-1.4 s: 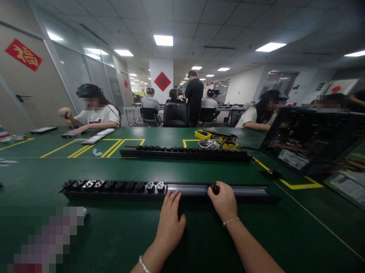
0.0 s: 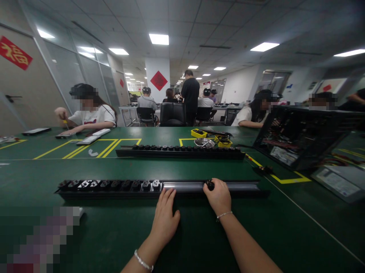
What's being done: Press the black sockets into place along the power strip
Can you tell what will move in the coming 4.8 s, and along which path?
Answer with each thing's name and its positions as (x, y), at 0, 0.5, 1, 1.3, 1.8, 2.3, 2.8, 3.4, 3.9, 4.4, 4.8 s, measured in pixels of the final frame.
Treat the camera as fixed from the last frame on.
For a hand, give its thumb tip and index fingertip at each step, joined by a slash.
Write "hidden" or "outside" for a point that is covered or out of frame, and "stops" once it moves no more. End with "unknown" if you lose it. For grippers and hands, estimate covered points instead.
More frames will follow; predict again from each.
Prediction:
black socket module: (210, 184) (212, 184) (212, 184) (213, 184) (215, 184) (215, 184) (216, 184) (219, 184) (221, 184) (223, 184) (225, 184)
right hand: (206, 184)/(209, 181) (209, 184)/(211, 181) (208, 183)/(211, 181) (210, 184)/(213, 180) (211, 184)/(214, 180) (212, 184)/(214, 181) (212, 183)/(215, 180) (216, 183)/(218, 180) (217, 182)/(220, 180) (219, 183)/(222, 181) (221, 183)/(224, 183)

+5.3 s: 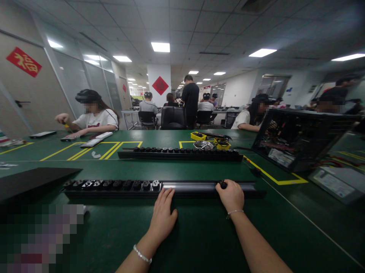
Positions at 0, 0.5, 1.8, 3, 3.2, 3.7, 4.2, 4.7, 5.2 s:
black socket module: (223, 184) (225, 184) (228, 184) (234, 184) (235, 184) (235, 184) (236, 185) (238, 184) (241, 185)
right hand: (219, 183)/(222, 184) (221, 184)/(224, 185) (225, 184)/(227, 183) (230, 183)/(233, 183) (231, 183)/(234, 183) (231, 183)/(234, 183) (230, 183)/(234, 184) (233, 183)/(238, 185) (236, 183)/(242, 185)

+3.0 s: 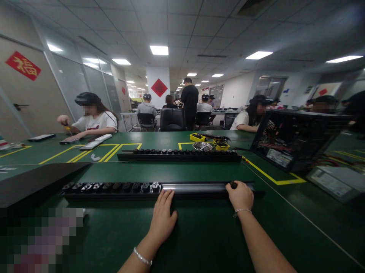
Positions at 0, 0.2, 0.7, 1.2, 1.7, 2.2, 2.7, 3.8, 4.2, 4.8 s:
black socket module: (233, 185) (234, 185) (234, 185) (235, 185) (238, 185) (240, 185) (241, 185) (245, 185) (246, 185) (249, 185)
right hand: (229, 184)/(232, 184) (230, 184)/(233, 184) (230, 184)/(233, 184) (229, 184)/(233, 184) (232, 183)/(237, 185) (235, 184)/(241, 185) (236, 183)/(242, 185) (240, 183)/(246, 186) (240, 184)/(247, 185) (243, 184)/(249, 186)

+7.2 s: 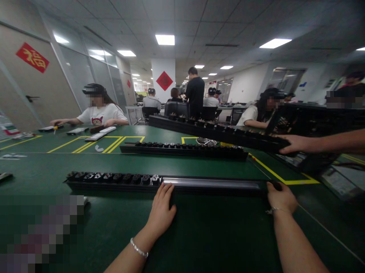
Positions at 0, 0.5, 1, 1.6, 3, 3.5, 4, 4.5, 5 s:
black socket module: (275, 186) (282, 190) (284, 193) stops
white socket module: (155, 179) (155, 179) (155, 179) (155, 179) (157, 179) (159, 179) (160, 179) (162, 179) (163, 179)
left hand: (171, 204)/(174, 185) (172, 204)/(174, 185) (172, 205)/(174, 186) (161, 191)/(160, 179) (163, 193)/(162, 179) (163, 195)/(164, 180) (164, 195)/(165, 179) (166, 196)/(167, 180) (166, 196)/(168, 180)
right hand: (268, 182)/(275, 184) (275, 186)/(283, 190) (277, 189)/(285, 183) (208, 187)/(207, 184) (203, 190)/(208, 192) stops

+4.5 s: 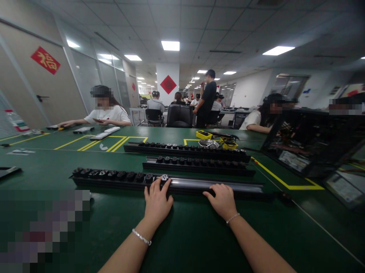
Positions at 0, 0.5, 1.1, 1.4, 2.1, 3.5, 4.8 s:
white socket module: (164, 179) (165, 179) (167, 179) (167, 179) (167, 179) (170, 179) (173, 179)

